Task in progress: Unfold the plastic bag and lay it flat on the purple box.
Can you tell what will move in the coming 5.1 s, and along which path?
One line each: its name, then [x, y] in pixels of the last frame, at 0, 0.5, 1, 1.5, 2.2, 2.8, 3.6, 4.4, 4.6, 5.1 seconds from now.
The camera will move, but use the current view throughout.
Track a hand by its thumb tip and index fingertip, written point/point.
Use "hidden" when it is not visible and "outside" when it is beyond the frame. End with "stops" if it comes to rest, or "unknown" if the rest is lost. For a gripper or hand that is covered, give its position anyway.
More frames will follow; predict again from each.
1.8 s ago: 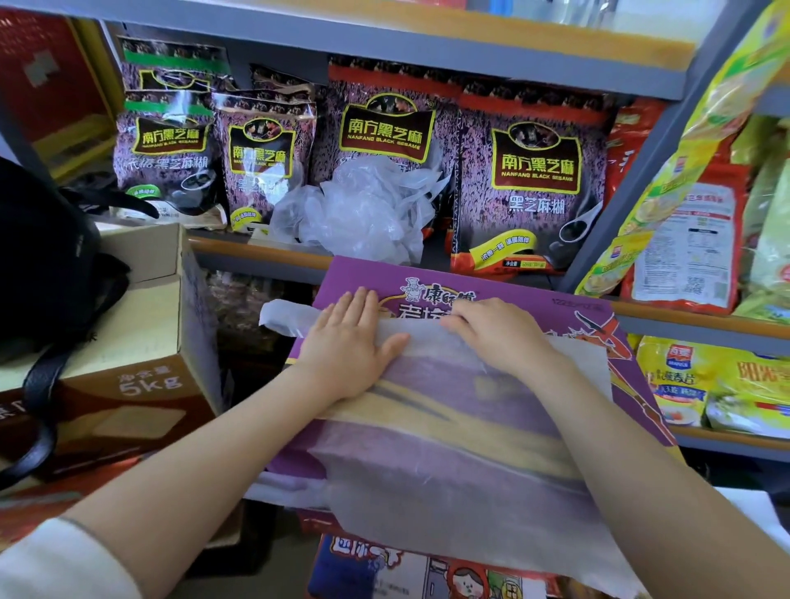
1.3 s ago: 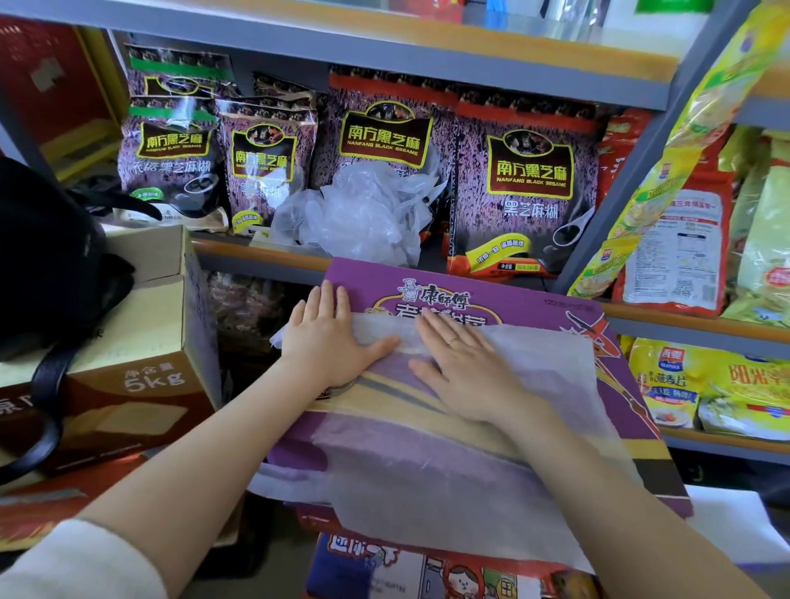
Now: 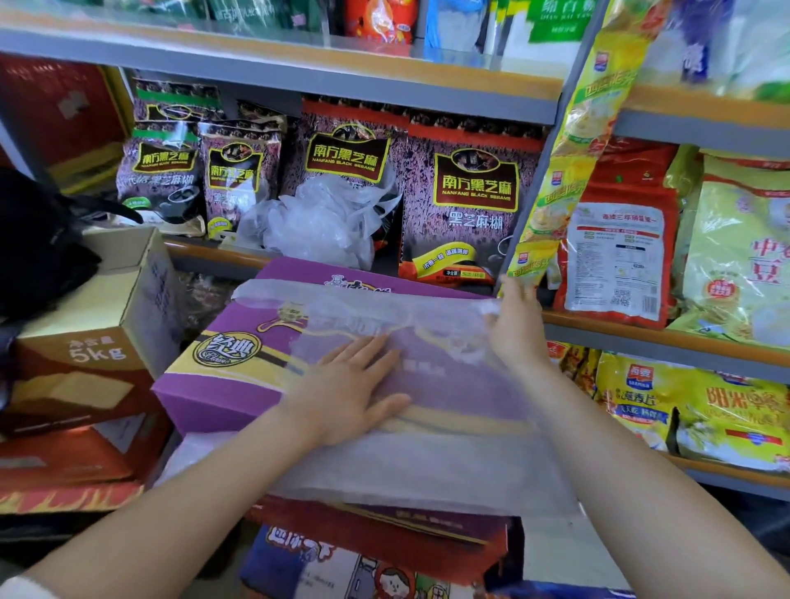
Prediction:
translucent white plastic bag: [413, 395] [422, 387] [399, 396] [376, 430] [399, 360] [402, 347] [388, 343] [372, 338] [374, 339] [356, 336]
left hand: [405, 398]/[403, 338] [417, 410]/[407, 346] [353, 476]/[369, 433] [227, 402]/[235, 391] [387, 348]/[370, 319] [364, 342]/[368, 289] [372, 341]/[396, 302] [349, 344]/[376, 292] [338, 339]/[361, 289] [454, 339]/[462, 312]
right hand: [493, 315]/[499, 281] [485, 361]/[490, 326] [438, 527]/[423, 428] [506, 442]/[493, 435] [500, 357]/[503, 365] [513, 340]/[516, 348] [498, 323]/[504, 328] [400, 336]/[428, 303] [415, 337]/[454, 309] [466, 340]/[483, 314]

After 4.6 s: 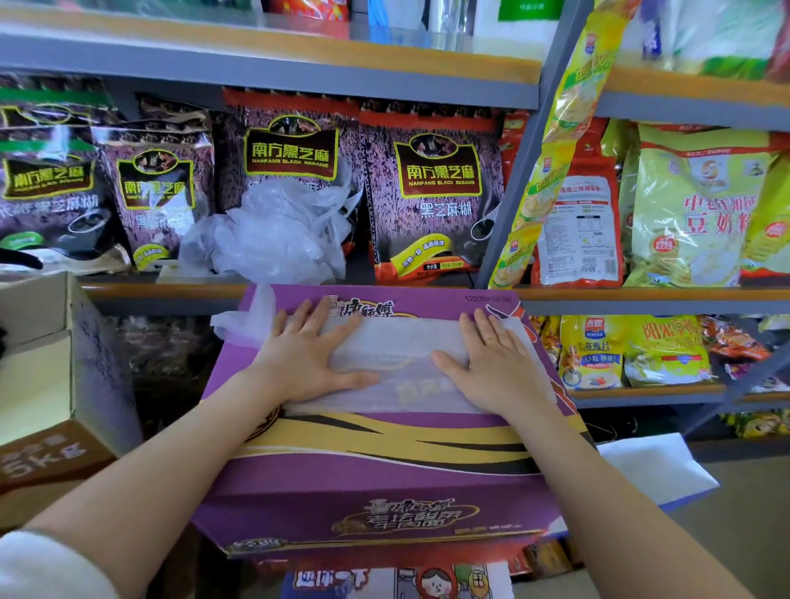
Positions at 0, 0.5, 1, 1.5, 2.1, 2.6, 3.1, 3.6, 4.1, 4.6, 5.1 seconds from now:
translucent white plastic bag: [395, 361] [371, 361] [424, 365] [377, 362] [373, 363] [380, 374] [379, 300] [399, 306] [401, 355] [380, 373] [385, 383]
left hand: [375, 377]/[363, 308] [490, 348]/[482, 315] [423, 359]/[402, 317] [356, 360]/[328, 311] [331, 340]/[297, 293] [322, 391]/[294, 377] [360, 277]/[363, 267] [331, 348]/[361, 349] [390, 388]/[383, 331] [399, 390]/[367, 326] [419, 348]/[395, 316]
right hand: [437, 350]/[462, 310] [486, 342]/[491, 310] [487, 345]/[492, 313] [388, 355]/[389, 312] [387, 340]/[399, 302] [352, 359]/[365, 348] [396, 221]/[384, 205] [459, 314]/[451, 303] [434, 321]/[422, 336] [387, 321]/[412, 334] [417, 342]/[423, 332]

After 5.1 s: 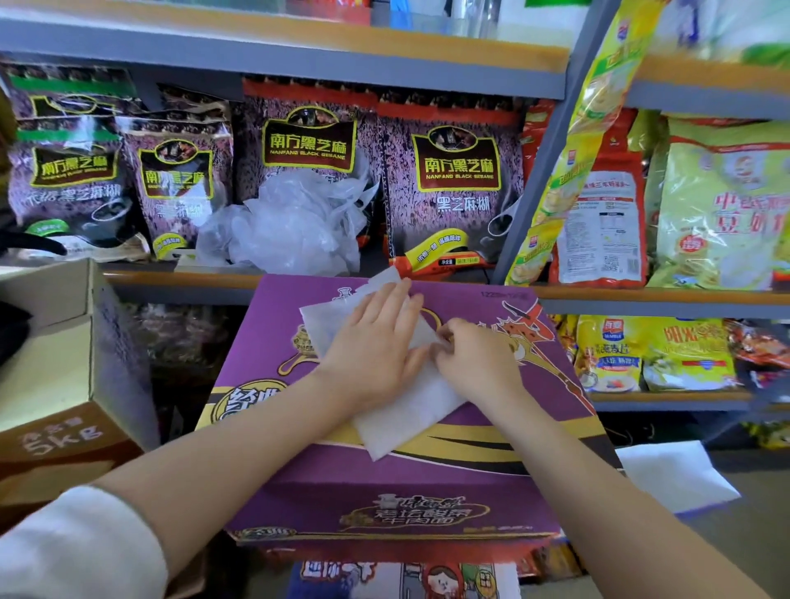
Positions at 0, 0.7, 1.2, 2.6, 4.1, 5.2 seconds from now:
translucent white plastic bag: [397, 377] [399, 371] [396, 375] [387, 364] [391, 370] [401, 372]
left hand: [433, 342]/[410, 310] [437, 409]/[407, 305] [444, 411]/[406, 302] [399, 467]/[390, 401] [347, 360]/[337, 350] [355, 381]/[356, 355]
right hand: [432, 336]/[438, 328] [467, 364]/[453, 371] [440, 393]/[418, 347] [456, 414]/[425, 368] [426, 324]/[432, 337] [436, 325]/[441, 349]

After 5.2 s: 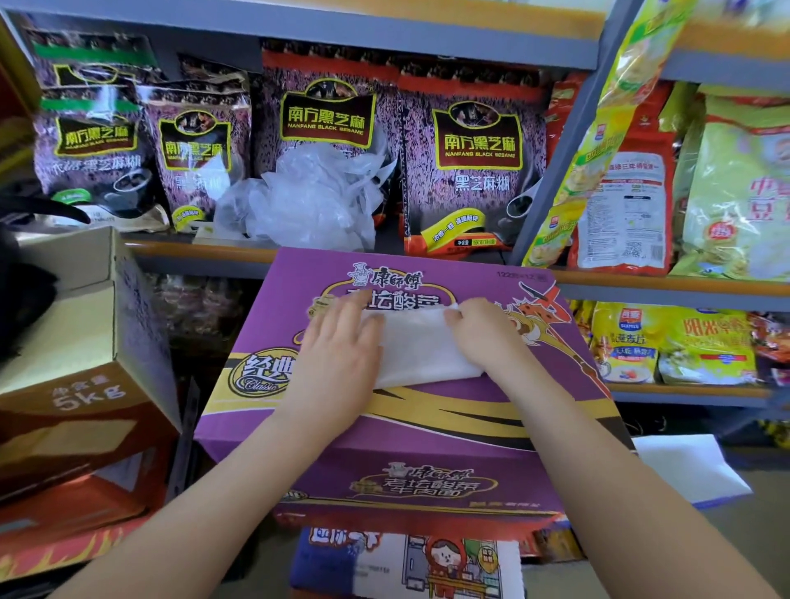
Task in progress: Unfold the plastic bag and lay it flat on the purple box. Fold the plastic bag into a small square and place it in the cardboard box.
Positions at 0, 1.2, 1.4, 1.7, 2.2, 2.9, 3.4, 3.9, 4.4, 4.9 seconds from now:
translucent white plastic bag: [413, 347] [412, 346] [404, 351] [428, 369] [625, 403] [654, 459] [603, 482] hidden hidden hidden
left hand: [368, 354]/[369, 328] [409, 363]/[397, 302] [392, 375]/[384, 305] [438, 428]/[423, 362] [630, 413]/[601, 411] [599, 433]/[589, 433] [580, 450]/[564, 453] [652, 353]/[632, 356] [488, 247]/[465, 243] [326, 213]/[323, 176]
right hand: [451, 302]/[454, 326] [433, 334]/[430, 294] [423, 334]/[405, 285] [449, 361]/[432, 322] [636, 437]/[618, 397] [666, 448]/[673, 453] [605, 473]/[606, 478] [653, 351]/[640, 351] [557, 259]/[546, 264] [349, 158]/[359, 127]

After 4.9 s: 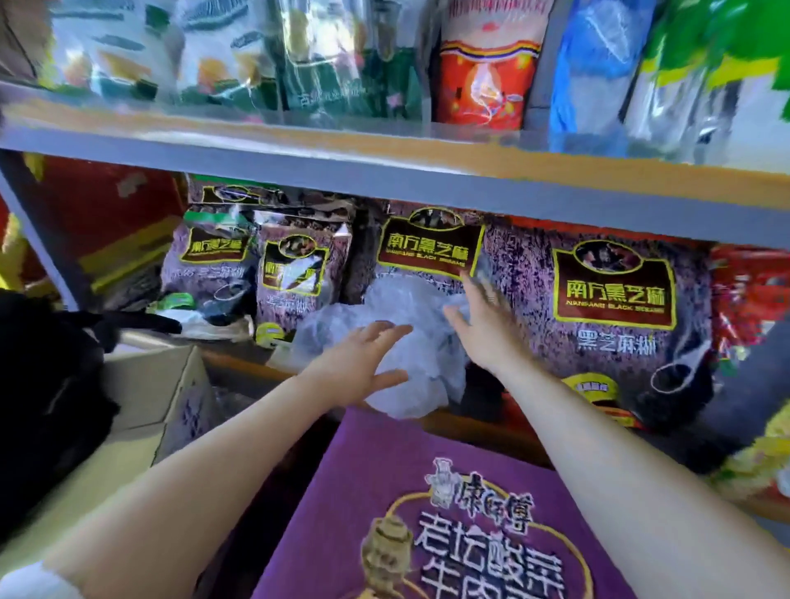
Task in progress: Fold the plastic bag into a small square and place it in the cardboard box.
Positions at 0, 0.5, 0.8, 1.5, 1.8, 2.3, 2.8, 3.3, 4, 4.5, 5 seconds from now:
crumpled translucent plastic bag: [420, 321] [415, 322] [481, 316] outside outside hidden hidden hidden hidden hidden hidden
left hand: [408, 369]/[412, 322] [399, 399]/[400, 363] [403, 396]/[416, 345] [500, 566]/[498, 485] outside unknown
right hand: [444, 304]/[462, 268] [436, 322]/[451, 331] [506, 297]/[507, 309] [592, 523]/[583, 586] outside unknown

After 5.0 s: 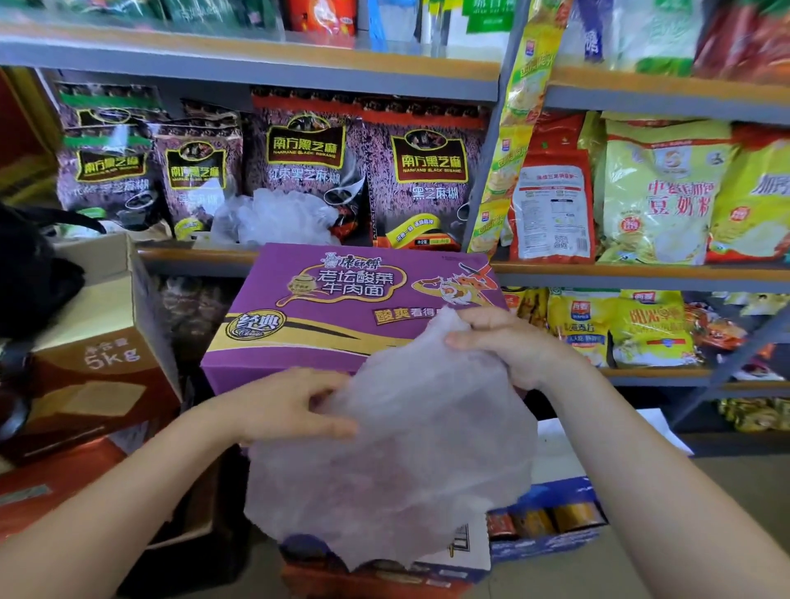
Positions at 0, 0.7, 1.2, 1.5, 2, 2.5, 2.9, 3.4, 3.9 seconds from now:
crumpled translucent plastic bag: [401, 445] [355, 417] [360, 400] [340, 404] [334, 376] [385, 402] [351, 399] [337, 391] [371, 369]
left hand: [369, 427]/[377, 408] [298, 311]/[293, 302] [369, 285]/[355, 300] [289, 274]/[295, 295] [316, 277]/[328, 241] [323, 313]/[315, 314] [296, 291]/[272, 300] [377, 302]/[378, 289] [389, 277]/[368, 287]
right hand: [441, 345]/[433, 343] [438, 347]/[447, 349] [390, 281]/[406, 244] [389, 365]/[386, 333] [425, 322]/[417, 308] [433, 322]/[428, 318] [370, 336]/[402, 332] [398, 287]/[400, 295] [475, 279]/[485, 279]

